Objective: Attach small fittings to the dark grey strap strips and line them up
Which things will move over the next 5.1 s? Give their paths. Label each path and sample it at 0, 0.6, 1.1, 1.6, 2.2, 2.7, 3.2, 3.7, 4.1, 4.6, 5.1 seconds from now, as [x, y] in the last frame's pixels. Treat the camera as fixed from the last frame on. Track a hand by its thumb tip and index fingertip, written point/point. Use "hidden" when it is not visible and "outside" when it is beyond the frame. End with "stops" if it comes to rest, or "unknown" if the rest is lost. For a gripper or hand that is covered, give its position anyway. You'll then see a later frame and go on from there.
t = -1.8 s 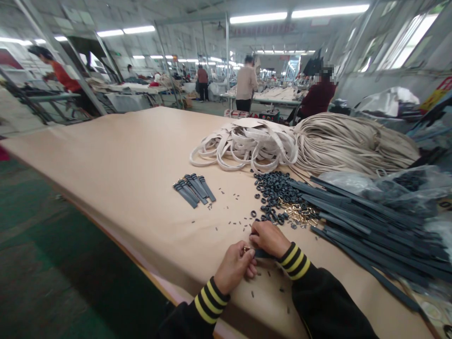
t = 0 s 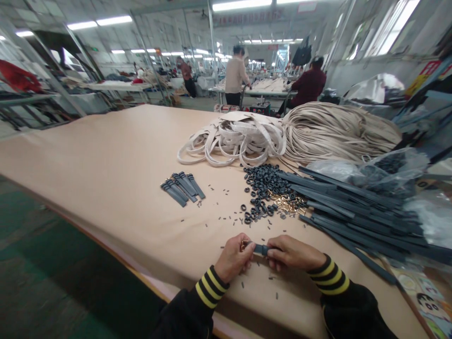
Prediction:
dark grey strap with gold clasp: [267, 250] [267, 249] [264, 253] [265, 255] [208, 218] [177, 197] stops
dark grey strap strip: hidden hidden hidden hidden hidden [331, 232] [282, 237] [284, 238] [287, 228] [285, 237] [274, 243]
dark grey strap strip: hidden hidden hidden hidden hidden hidden [305, 238] [317, 245] stops
left hand: [256, 243]/[252, 249] [259, 248]/[256, 250] [262, 252]/[261, 257] [261, 256]/[262, 253] [258, 239]/[256, 242] [185, 174]/[181, 173] [266, 224]/[266, 229] [258, 221]/[260, 228] [265, 234]/[264, 238] [265, 235]/[264, 236] [262, 228]/[261, 239]
right hand: [268, 254]/[272, 264] [269, 252]/[276, 263] [266, 255]/[272, 265] [264, 256]/[270, 267] [258, 249]/[256, 260] [339, 236]/[338, 233] [287, 239]/[287, 240] [276, 228]/[281, 238] [288, 226]/[286, 233] [277, 242]/[273, 233] [274, 238]/[274, 252]

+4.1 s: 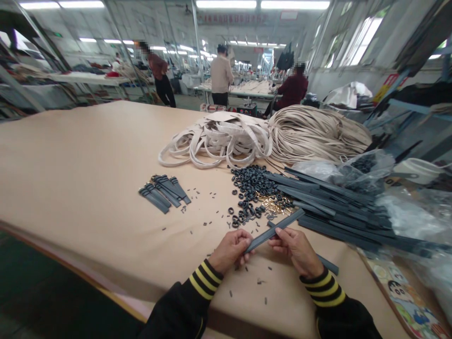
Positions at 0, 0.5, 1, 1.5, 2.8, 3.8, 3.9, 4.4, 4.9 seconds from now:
dark grey strap strip: [274, 231] [273, 240] [262, 247] [260, 241] [259, 244] [270, 241] [269, 239] [269, 241] [270, 250]
left hand: [253, 239]/[252, 243] [253, 239]/[252, 241] [250, 232]/[249, 244] [247, 229]/[247, 231] [249, 234]/[247, 233] [250, 234]/[241, 233] [251, 234]/[241, 233] [250, 231]/[240, 230] [248, 226]/[241, 225]
right hand: [275, 229]/[273, 236] [265, 246]/[261, 237] [262, 242]/[262, 257] [258, 243]/[257, 247] [257, 243]/[258, 246] [253, 235]/[250, 232] [251, 236]/[250, 234] [255, 232]/[251, 222] [274, 242]/[270, 250]

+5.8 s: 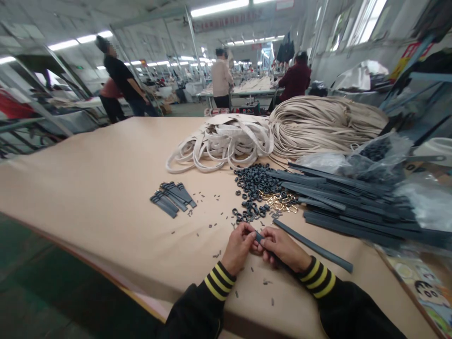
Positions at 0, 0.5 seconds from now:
left hand: [257, 233]/[255, 234] [258, 244]/[260, 248]

